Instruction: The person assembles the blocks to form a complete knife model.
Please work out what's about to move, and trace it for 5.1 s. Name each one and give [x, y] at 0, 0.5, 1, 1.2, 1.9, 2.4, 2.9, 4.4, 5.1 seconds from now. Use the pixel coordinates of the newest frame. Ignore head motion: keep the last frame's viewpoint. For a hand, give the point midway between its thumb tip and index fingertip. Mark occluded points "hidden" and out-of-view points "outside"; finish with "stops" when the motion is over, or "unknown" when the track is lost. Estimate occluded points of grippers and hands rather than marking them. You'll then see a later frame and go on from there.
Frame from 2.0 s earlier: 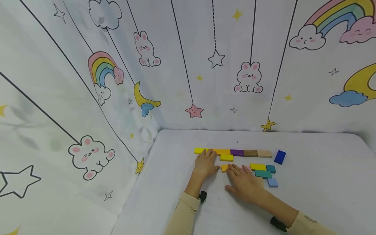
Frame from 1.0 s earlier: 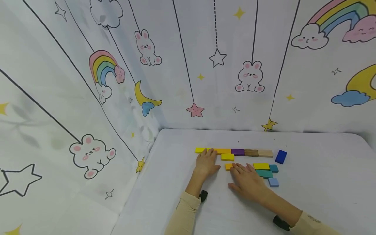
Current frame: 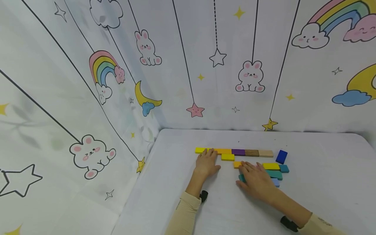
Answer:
right hand: [239, 177] [240, 175] [240, 172] [239, 171] [239, 169] [239, 169] [242, 165] [253, 180] [253, 175]

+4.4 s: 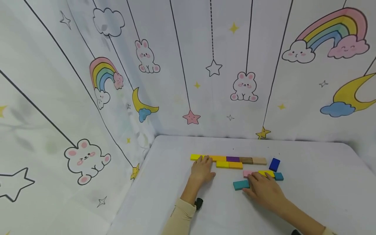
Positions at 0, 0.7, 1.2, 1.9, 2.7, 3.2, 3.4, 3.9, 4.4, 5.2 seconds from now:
pink rectangular block: [250, 174] [249, 169] stops
small light blue block: [268, 188] [268, 188] [268, 188] [268, 188] [268, 188] [268, 188] [268, 188] [268, 188] [267, 190] [260, 186]
right hand: [247, 186] [247, 181] [247, 179] [246, 179] [246, 176] [253, 173] [256, 175] [264, 188] [266, 204] [258, 203]

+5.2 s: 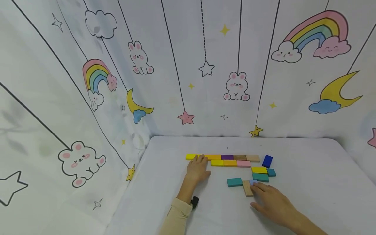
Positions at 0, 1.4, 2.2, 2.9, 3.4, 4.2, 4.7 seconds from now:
small light blue block: [254, 183] [250, 171] [254, 170] [255, 166] [254, 165] stops
long yellow block: [259, 170] [261, 170] [266, 170] stops
small teal-blue block: [271, 172] [273, 172] [278, 173] stops
right hand: [252, 199] [249, 185] [252, 183] [253, 181] [253, 178] [253, 177] [245, 179]

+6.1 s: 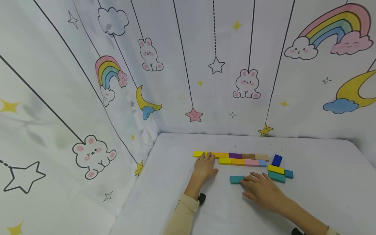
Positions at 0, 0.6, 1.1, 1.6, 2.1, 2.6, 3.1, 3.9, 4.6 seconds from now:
medium teal block: [237, 180] [234, 177] [232, 174] [230, 172] [227, 169] [226, 168] stops
right hand: [243, 190] [241, 188] [238, 185] [235, 182] [233, 180] [231, 178] [230, 178] [229, 177] [228, 174]

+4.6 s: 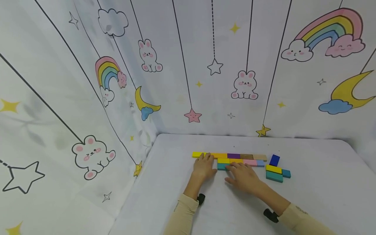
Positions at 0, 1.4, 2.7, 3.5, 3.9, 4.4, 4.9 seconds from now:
natural wood block: hidden [248, 184] [244, 179] [240, 174] stops
right hand: [227, 174] [245, 192] [242, 192] [236, 186] stops

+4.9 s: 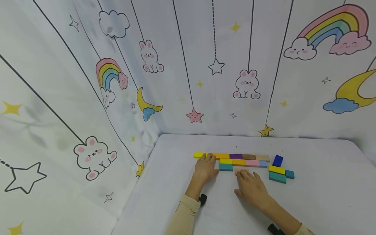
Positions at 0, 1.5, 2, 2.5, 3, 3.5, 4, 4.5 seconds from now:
long teal-green block: [278, 178] [278, 178] [278, 178] [278, 178] [278, 178] [277, 176] [277, 176] [267, 176]
right hand: [237, 184] [236, 182] [236, 182] [237, 180] [254, 183] [274, 184] [275, 187] [265, 188]

